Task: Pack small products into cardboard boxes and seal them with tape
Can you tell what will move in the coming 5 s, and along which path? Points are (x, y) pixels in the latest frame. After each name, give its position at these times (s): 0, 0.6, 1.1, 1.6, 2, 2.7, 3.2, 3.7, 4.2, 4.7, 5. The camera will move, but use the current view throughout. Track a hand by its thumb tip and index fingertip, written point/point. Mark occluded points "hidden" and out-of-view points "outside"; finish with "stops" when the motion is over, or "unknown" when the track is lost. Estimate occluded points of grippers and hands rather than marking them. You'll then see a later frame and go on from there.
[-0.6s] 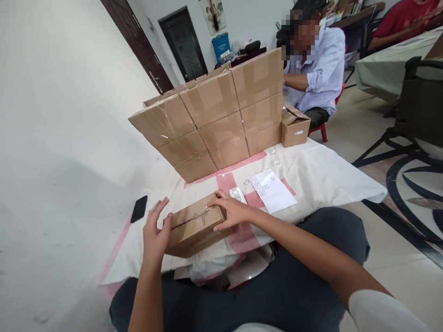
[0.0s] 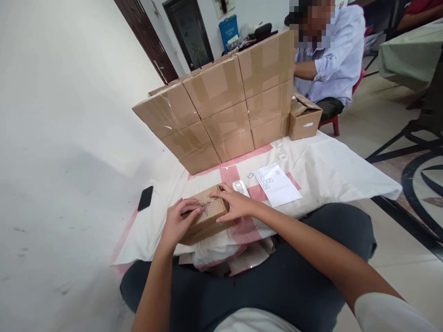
taped cardboard box: (204, 215) (200, 216) (200, 216) (196, 206) (187, 199) stops
white label sheet: (278, 184) (278, 184) (278, 184) (274, 185) (267, 187) (268, 168) (261, 164) (259, 166) (264, 161) (266, 162) (270, 159)
left hand: (201, 209)/(199, 205) (203, 206)/(201, 184) (202, 192)/(207, 188) (209, 215)/(203, 196) (208, 217)/(208, 207) (262, 156)/(241, 131) (257, 159)/(261, 143) (246, 160)/(251, 147) (251, 156)/(256, 154) (252, 156)/(256, 157) (255, 159)/(259, 157)
right hand: (218, 224)/(208, 197) (218, 223)/(208, 198) (220, 224)/(209, 193) (261, 182)/(274, 170) (265, 173)/(268, 160) (262, 152)/(262, 153) (261, 151)/(262, 153) (259, 151)/(261, 154) (270, 145)/(271, 145) (268, 146)/(270, 148) (278, 142)/(279, 142)

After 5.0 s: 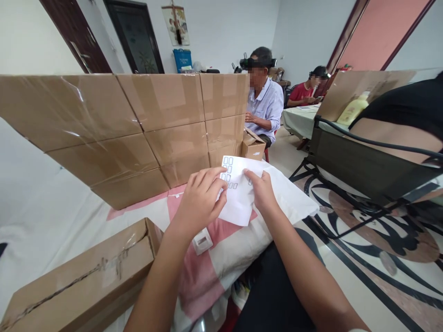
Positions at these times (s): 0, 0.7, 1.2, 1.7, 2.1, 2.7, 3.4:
taped cardboard box: (84, 280) (84, 280) (84, 280) (84, 280) (84, 280) (84, 280) (114, 312)
white label sheet: (238, 190) (233, 197) (233, 200) (232, 199) (242, 219) stops
left hand: (222, 191)/(226, 188) (223, 190)/(222, 190) (218, 190)/(230, 184) (229, 197)/(240, 195) (209, 220)/(203, 197) (112, 250)/(105, 237) (95, 285)/(98, 256)
right hand: (243, 170)/(243, 169) (237, 173)/(237, 175) (236, 175)/(237, 176) (235, 173)/(236, 176) (232, 179)/(234, 165) (218, 198)/(216, 205) (164, 296)/(169, 295)

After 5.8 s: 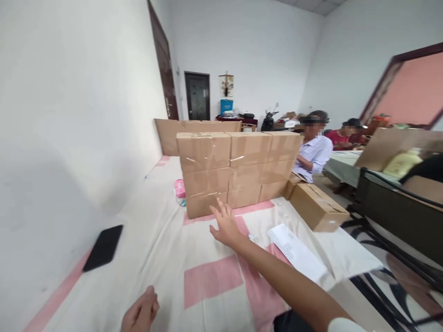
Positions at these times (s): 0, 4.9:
pink and teal wipes pack: (180, 191) (279, 283)
left hand: (149, 284)/(145, 307) (217, 263)/(195, 224)
right hand: (213, 224)/(211, 206) (265, 277)/(259, 276)

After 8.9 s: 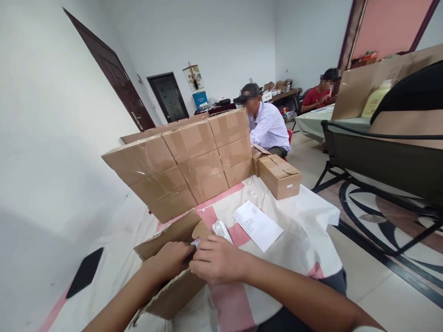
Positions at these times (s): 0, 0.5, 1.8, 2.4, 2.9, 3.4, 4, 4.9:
cardboard box with loose flaps: (173, 269) (177, 267) (181, 262) (184, 262) (173, 252) (163, 259) stops
left hand: (190, 260)/(190, 259) (189, 261)/(193, 256) (139, 273)/(151, 263) (182, 280)/(175, 252) (165, 258)/(163, 239) (227, 250)/(221, 223) stops
right hand: (192, 270)/(195, 267) (193, 271)/(197, 269) (205, 234)/(205, 234) (224, 229)/(226, 237) (224, 234)/(227, 240) (227, 236)/(228, 239) (225, 240)/(229, 244) (225, 231)/(225, 239)

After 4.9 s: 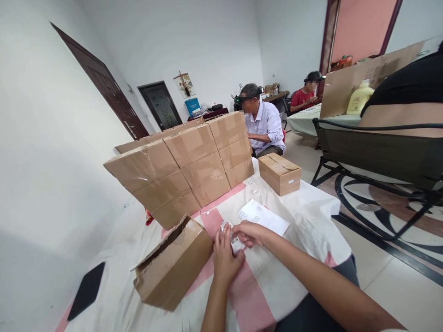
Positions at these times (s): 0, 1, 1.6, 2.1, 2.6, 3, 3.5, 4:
white tape dispenser: (233, 238) (233, 236) (231, 234) (232, 236) (232, 235) (231, 236) (223, 230) (223, 230)
strip of clear tape: hidden hidden hidden hidden (241, 251) (245, 255) (213, 249) (194, 246)
left hand: (237, 250)/(230, 226) (240, 243)/(224, 222) (238, 243)/(223, 223) (241, 243)/(223, 222) (242, 246)/(223, 222) (241, 246)/(223, 223) (209, 247)/(225, 240) (190, 249)/(199, 240)
right hand: (233, 230)/(234, 238) (232, 230)/(231, 234) (236, 240)/(242, 252) (238, 241)/(246, 255) (238, 245)/(247, 254) (244, 252)/(253, 264) (210, 252)/(220, 262) (192, 247)/(201, 258)

